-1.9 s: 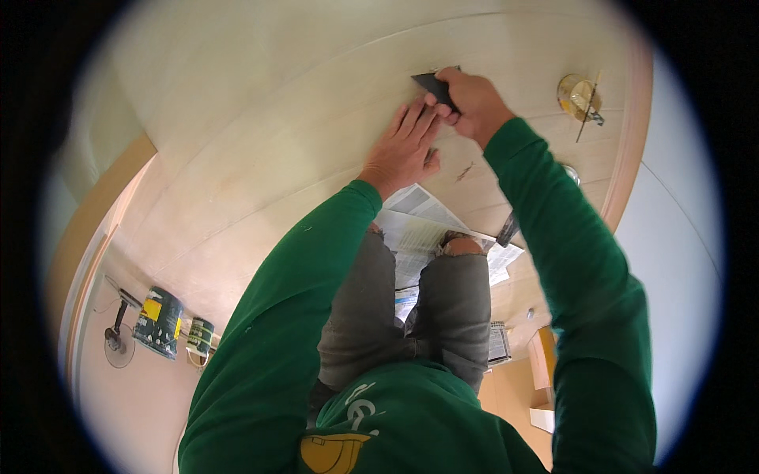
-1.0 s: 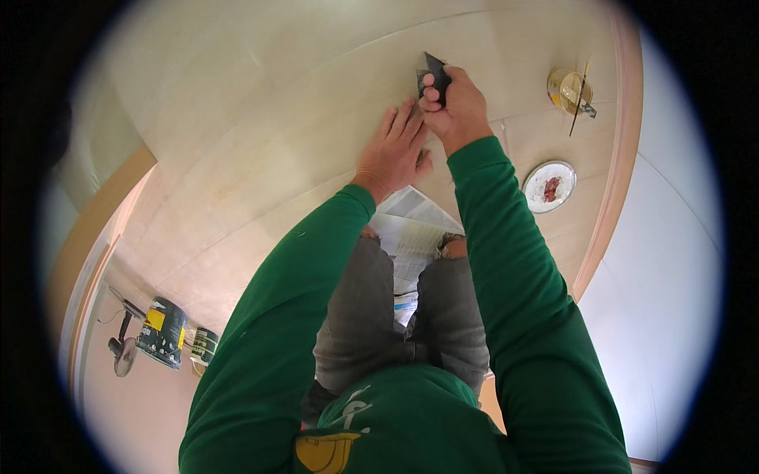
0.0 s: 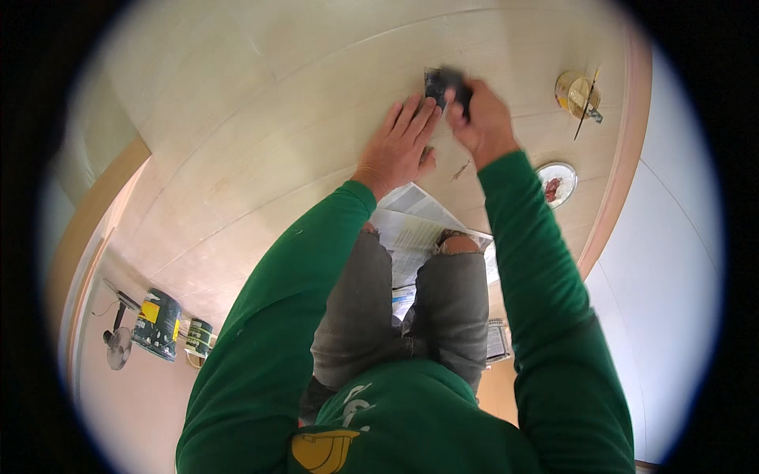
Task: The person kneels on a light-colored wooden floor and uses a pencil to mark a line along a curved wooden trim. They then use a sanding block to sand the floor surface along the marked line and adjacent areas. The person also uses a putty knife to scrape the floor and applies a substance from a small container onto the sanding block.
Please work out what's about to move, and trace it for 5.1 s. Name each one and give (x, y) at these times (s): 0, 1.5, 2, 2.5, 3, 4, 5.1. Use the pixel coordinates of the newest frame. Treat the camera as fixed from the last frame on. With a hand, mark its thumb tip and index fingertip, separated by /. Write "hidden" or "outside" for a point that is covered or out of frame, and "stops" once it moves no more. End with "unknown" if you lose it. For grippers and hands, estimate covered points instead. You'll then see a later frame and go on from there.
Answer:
wide dark steel scraper blade: (458, 91) (475, 124) (505, 265) (488, 261) (488, 265) (486, 191) (487, 194)
narrow black-handled putty knife: (433, 87) (434, 92) (421, 98) (424, 108) (406, 109) (459, 192) (463, 188)
left hand: (429, 149)/(435, 112) (425, 147)/(431, 123) (413, 108)/(403, 105) (423, 123)/(414, 111) (414, 124)/(396, 107) (455, 209)/(445, 202) (465, 202)/(451, 198)
right hand: (469, 79)/(457, 85) (494, 110)/(478, 116) (503, 269)/(498, 262) (484, 276)/(491, 259) (487, 275)/(489, 263) (482, 206)/(496, 177) (484, 205)/(475, 196)

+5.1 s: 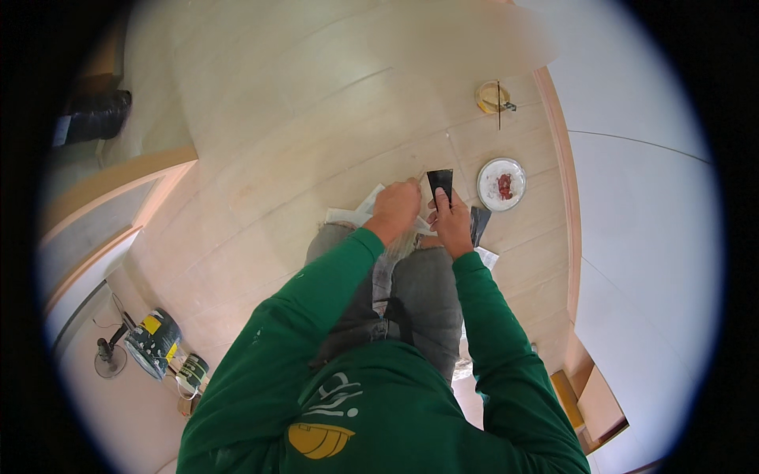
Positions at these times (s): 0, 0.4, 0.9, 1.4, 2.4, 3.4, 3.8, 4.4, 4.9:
wide dark steel scraper blade: (440, 186) (438, 185) (451, 195) (440, 202) (439, 228) (374, 190) (363, 197) (334, 259) (330, 276)
narrow black-handled putty knife: (419, 181) (423, 192) (430, 208) (419, 189) (402, 161) (418, 197) (374, 189) (446, 267) (466, 317)
left hand: (421, 190)/(412, 193) (418, 201)/(411, 198) (420, 222)/(421, 204) (422, 211)/(418, 204) (403, 162)/(390, 169) (365, 190)/(365, 212) (355, 208)/(350, 230) (330, 268)/(331, 258) (323, 284)/(321, 269)
right hand: (438, 193)/(432, 192) (438, 193)/(433, 197) (455, 196)/(445, 210) (443, 203)/(441, 223) (444, 229)/(441, 239) (417, 208)/(419, 198) (383, 217)/(380, 192) (447, 275)/(448, 264) (462, 328)/(467, 342)

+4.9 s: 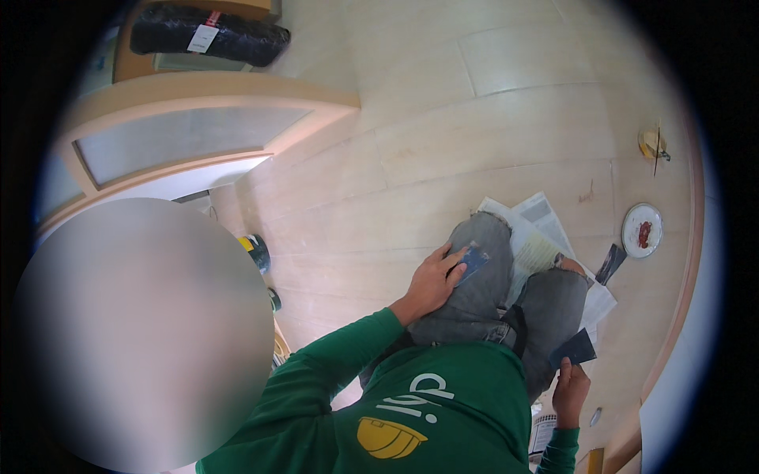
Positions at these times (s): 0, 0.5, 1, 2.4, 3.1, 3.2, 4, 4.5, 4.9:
wide dark steel scraper blade: (471, 261) (525, 258) (537, 276) (504, 370) (494, 316) (472, 289) (433, 269) (412, 257) (488, 309)
narrow black-handled putty knife: (574, 351) (542, 272) (543, 289) (545, 456) (559, 453) (562, 451) (545, 396) (542, 392) (547, 386)
open metal can of putty: (543, 434) (543, 434) (543, 434) (555, 428) (570, 412) stops
left hand: (463, 265)/(463, 251) (513, 261)/(525, 270) (523, 282)/(525, 282) (520, 371)/(508, 363) (503, 321)/(488, 305) (478, 297)/(466, 270) (423, 257)/(415, 250) (407, 253)/(395, 254) (476, 317)/(478, 296)
right hand: (567, 361)/(563, 376) (528, 292)/(522, 306) (521, 288)/(513, 290) (544, 457)/(546, 450) (555, 455)/(556, 451) (558, 452)/(558, 448) (538, 401)/(536, 396) (547, 398)/(536, 399) (541, 393)/(557, 386)

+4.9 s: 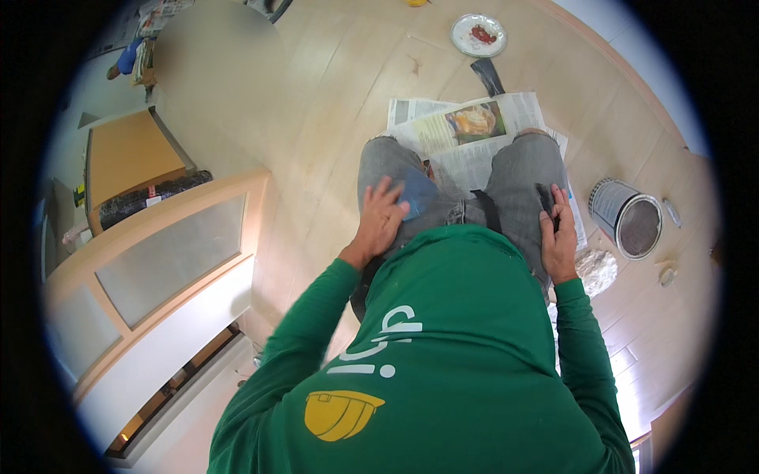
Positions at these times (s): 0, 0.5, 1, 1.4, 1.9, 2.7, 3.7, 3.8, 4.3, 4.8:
wide dark steel scraper blade: (414, 194) (449, 196) (411, 185) (382, 177) (387, 179) (391, 177) (597, 188) (591, 194) (520, 183) (563, 184)
narrow black-handled putty knife: (547, 203) (517, 207) (515, 243) (649, 236) (613, 207) hidden (658, 240) (651, 231) (650, 236) (649, 240)
left hand: (403, 205)/(402, 196) (432, 210)/(430, 208) (396, 179)/(401, 167) (371, 186)/(368, 190) (378, 190)/(378, 190) (383, 183)/(384, 186) (596, 173)/(594, 181) (593, 175)/(591, 184) (515, 166)/(519, 175) (557, 167)/(565, 178)
right hand: (549, 213)/(558, 193) (533, 223)/(528, 199) (530, 252)/(528, 231) (645, 246)/(643, 239) (622, 217)/(619, 214) (612, 217)/(610, 214) (661, 249)/(657, 252) (655, 241)/(652, 242) (619, 215)/(617, 217) (654, 250)/(650, 244)

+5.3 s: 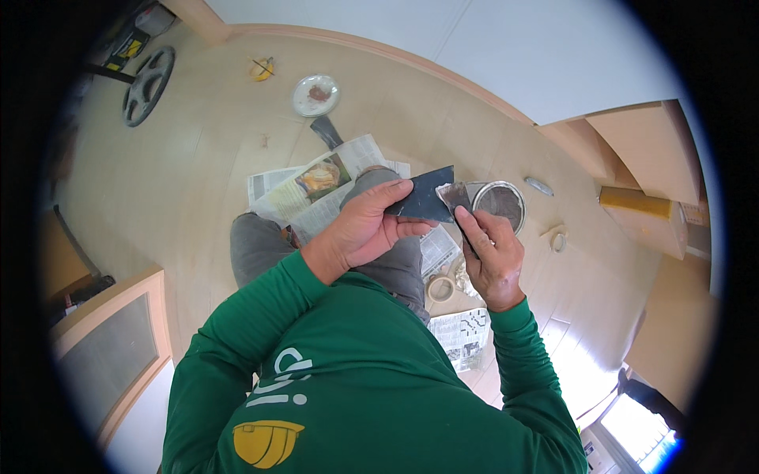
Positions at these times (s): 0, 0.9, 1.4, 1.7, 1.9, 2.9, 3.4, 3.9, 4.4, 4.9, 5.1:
wide dark steel scraper blade: (423, 196) (409, 204) (402, 186) (390, 179) (366, 175) (247, 230) (248, 222) (246, 220) (249, 175) (211, 136) (208, 146)
narrow black-handled putty knife: (460, 207) (457, 207) (471, 202) (441, 206) (412, 232) (335, 99) (335, 103) (335, 102) (296, 99) (216, 105) (212, 123)
left hand: (402, 182)/(428, 191) (385, 189)/(411, 197) (380, 177)/(403, 177) (371, 173)/(387, 171) (346, 172)/(363, 168) (236, 228)/(249, 223) (236, 220)/(250, 216) (236, 219)/(249, 215) (234, 183)/(250, 174) (195, 154)/(215, 140) (194, 168)/(211, 148)
right hand: (467, 240)/(460, 212) (474, 239)/(456, 211) (484, 216)/(473, 197) (457, 217)/(440, 200) (425, 233)/(416, 220) (340, 104)/(337, 97) (338, 108)/(335, 101) (336, 106)/(335, 101) (299, 93)/(299, 99) (229, 125)/(216, 101) (229, 147)/(211, 121)

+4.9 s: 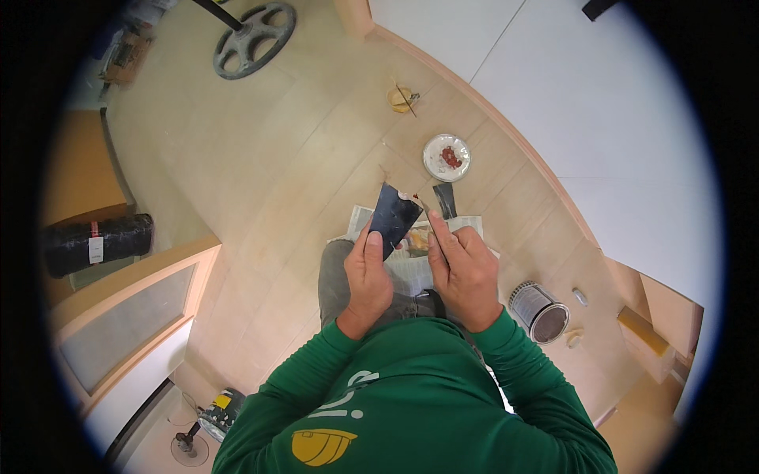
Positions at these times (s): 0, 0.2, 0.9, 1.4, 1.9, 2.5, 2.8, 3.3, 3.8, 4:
wide dark steel scraper blade: (393, 218) (397, 240) (409, 325) (406, 335) (404, 346) (394, 365) (377, 373) (392, 362) (407, 363) (403, 353)
narrow black-handled putty knife: (427, 212) (424, 238) (433, 336) (427, 355) (439, 354) (437, 362) (456, 388) (408, 380) (435, 375) (425, 377)
left hand: (373, 234)/(391, 219) (380, 260)/(394, 236) (396, 346)/(397, 312) (395, 355)/(398, 324) (380, 356)/(402, 338) (370, 363)/(394, 356) (362, 382)/(379, 360) (384, 377)/(388, 347) (401, 379)/(403, 352) (393, 372)/(393, 345)
right hand: (434, 243)/(434, 216) (432, 268)/(431, 245) (435, 353)/(439, 344) (436, 363)/(439, 359) (445, 365)/(443, 368) (454, 370)/(431, 380) (452, 385)/(444, 388) (419, 388)/(416, 391) (438, 383)/(444, 383) (431, 384)/(433, 386)

